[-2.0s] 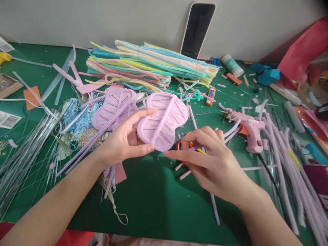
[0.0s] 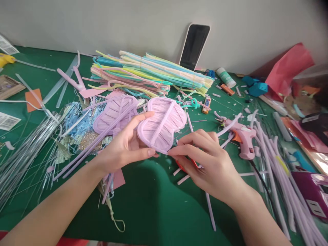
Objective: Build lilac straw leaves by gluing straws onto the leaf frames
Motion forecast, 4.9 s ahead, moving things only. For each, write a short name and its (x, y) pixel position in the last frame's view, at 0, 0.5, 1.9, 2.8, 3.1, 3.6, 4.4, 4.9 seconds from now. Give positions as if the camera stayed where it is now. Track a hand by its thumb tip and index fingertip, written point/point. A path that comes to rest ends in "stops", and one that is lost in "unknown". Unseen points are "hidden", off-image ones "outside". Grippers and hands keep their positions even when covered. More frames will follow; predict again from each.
lilac straw leaf on wire stem: (162, 124) (160, 124) (156, 121) (152, 121) (151, 121) (148, 118) (155, 119) (158, 121)
long lilac fuzzy straw: (220, 133) (216, 133) (210, 118) (206, 97) (202, 96) (198, 95) (189, 117) (191, 118)
left hand: (158, 149)/(155, 115) (155, 143)/(152, 114) (156, 143)/(151, 115) (155, 145)/(152, 114) (155, 145)/(151, 113) (155, 140)/(141, 103) (152, 146)/(149, 111) (150, 144)/(151, 114)
right hand: (178, 153)/(170, 155) (178, 150)/(167, 152) (182, 137)/(163, 141) (176, 126)/(165, 135) (173, 126)/(165, 131) (167, 127)/(163, 131) (183, 118)/(181, 122) (186, 120)/(184, 124)

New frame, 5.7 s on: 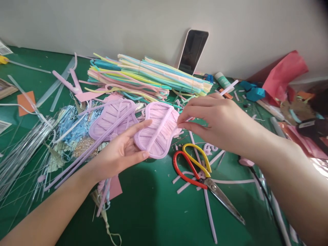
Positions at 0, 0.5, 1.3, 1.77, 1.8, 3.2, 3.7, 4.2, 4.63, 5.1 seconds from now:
long lilac fuzzy straw: (187, 120) (184, 121) (188, 131) (187, 133) (187, 133) (176, 135) (176, 135) (187, 136) (175, 135) (175, 135)
left hand: (153, 153)/(152, 122) (152, 152)/(153, 122) (149, 150)/(150, 121) (148, 149)/(150, 120) (148, 149)/(150, 120) (144, 146)/(148, 120) (145, 148)/(148, 119) (147, 150)/(148, 120) (146, 149)/(148, 119) (146, 152)/(148, 118)
right hand: (182, 120)/(180, 126) (179, 122)/(176, 124) (183, 129)/(182, 132) (184, 132)/(178, 133) (184, 133)/(177, 133) (185, 134)/(179, 140) stops

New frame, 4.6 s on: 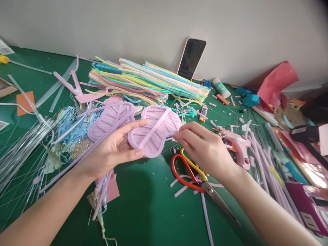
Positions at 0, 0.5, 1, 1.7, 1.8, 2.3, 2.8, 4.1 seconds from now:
long lilac fuzzy straw: (173, 139) (174, 139) (185, 138) (188, 136) (187, 134) (186, 136) (185, 135) (186, 133)
left hand: (145, 151)/(148, 122) (145, 154)/(148, 121) (146, 149)/(147, 122) (145, 150)/(147, 123) (144, 151)/(148, 124) (148, 147)/(154, 129) (150, 148)/(155, 129) (151, 151)/(150, 128)
right hand: (184, 137)/(176, 141) (182, 137)/(176, 141) (181, 136)/(176, 138) (182, 135)/(182, 136) (180, 138)/(181, 139) (161, 160)/(159, 166) (161, 159)/(160, 169) (167, 168)/(178, 178)

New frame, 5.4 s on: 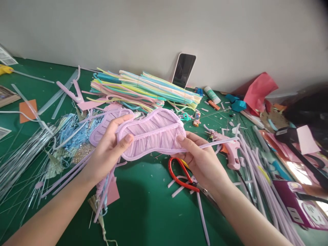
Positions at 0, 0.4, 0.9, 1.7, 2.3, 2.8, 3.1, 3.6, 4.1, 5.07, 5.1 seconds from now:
lilac straw leaf on wire stem: (151, 134) (150, 133) (145, 129) (145, 132) (146, 133) (145, 135) (145, 135) (144, 134) (144, 134) (145, 129) (145, 129)
long lilac fuzzy straw: (201, 146) (200, 156) (202, 163) (181, 161) (175, 177) (175, 178) (184, 172) (181, 163) (183, 156) (183, 149) (183, 149)
left hand: (135, 135)/(132, 117) (147, 145)/(133, 122) (143, 144)/(128, 120) (141, 136)/(139, 134) (144, 139)/(138, 129) (148, 141)/(138, 131) (147, 140)/(141, 132) (150, 145)/(140, 131) (150, 144)/(141, 132) (150, 141)/(143, 125) (150, 141)/(143, 125)
right hand: (178, 135)/(173, 138) (181, 145)/(182, 136) (177, 161)/(173, 161) (162, 162)/(159, 161) (158, 167)/(152, 166) (157, 168)/(151, 167) (163, 165)/(157, 163) (165, 159)/(160, 158) (164, 154)/(163, 154) (160, 151)/(162, 154) (160, 151)/(162, 154)

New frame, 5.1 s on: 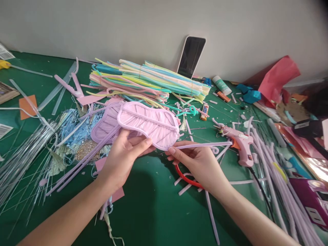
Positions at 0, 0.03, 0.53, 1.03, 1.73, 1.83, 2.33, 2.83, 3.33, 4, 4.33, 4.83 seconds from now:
lilac straw leaf on wire stem: (149, 124) (149, 124) (147, 123) (147, 123) (146, 122) (146, 122) (146, 123) (147, 123) (148, 123) (156, 130) (155, 133) (160, 133)
long lilac fuzzy straw: (192, 146) (192, 146) (194, 146) (194, 146) (189, 141) (189, 140) (192, 140) (193, 138) (191, 137) (193, 134) (186, 147) (190, 156)
left hand: (155, 137)/(146, 120) (154, 137)/(146, 119) (160, 143)/(151, 129) (159, 143)/(149, 130) (161, 147)/(148, 134) (161, 147)/(148, 135) (163, 149)/(149, 135) (162, 152)/(149, 137) (162, 153)/(151, 138) (157, 147)/(153, 133) (149, 143)/(148, 134) (154, 148)/(152, 134)
right hand: (167, 148)/(168, 151) (166, 148)/(168, 151) (164, 153)/(168, 152) (165, 153)/(168, 153) (173, 148)/(177, 147) (178, 145)/(182, 142) (182, 143)/(181, 144) (181, 142)/(182, 141) (181, 143)/(184, 141) (210, 123)/(200, 138) (198, 146)/(196, 159) (168, 168)/(173, 171)

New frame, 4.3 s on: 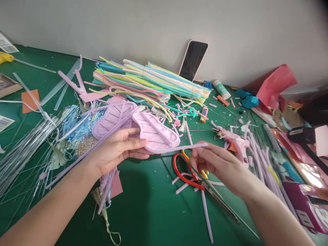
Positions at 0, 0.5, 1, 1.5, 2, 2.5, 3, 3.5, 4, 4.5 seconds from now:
lilac straw leaf on wire stem: (156, 132) (161, 133) (162, 127) (164, 125) (163, 124) (164, 126) (166, 129) (165, 129) (186, 122) (191, 131)
long lilac fuzzy straw: (186, 147) (188, 156) (190, 155) (187, 154) (188, 155) (179, 156) (170, 158) hidden hidden hidden
left hand: (149, 141)/(149, 133) (155, 147)/(153, 134) (157, 153)/(156, 136) (162, 159)/(161, 139) (163, 155)/(161, 143) (164, 159)/(162, 143) (169, 158)/(164, 136) (163, 153)/(161, 142) (140, 153)/(156, 136) (145, 156)/(159, 141)
right hand: (197, 146)/(194, 159) (167, 166)/(171, 170) (170, 162)/(169, 164) (168, 158)/(167, 159) (182, 156)/(185, 153) (180, 155)/(177, 160) (170, 157)/(169, 161) (168, 159)/(171, 151) (202, 139)/(206, 153) (260, 128)/(244, 141)

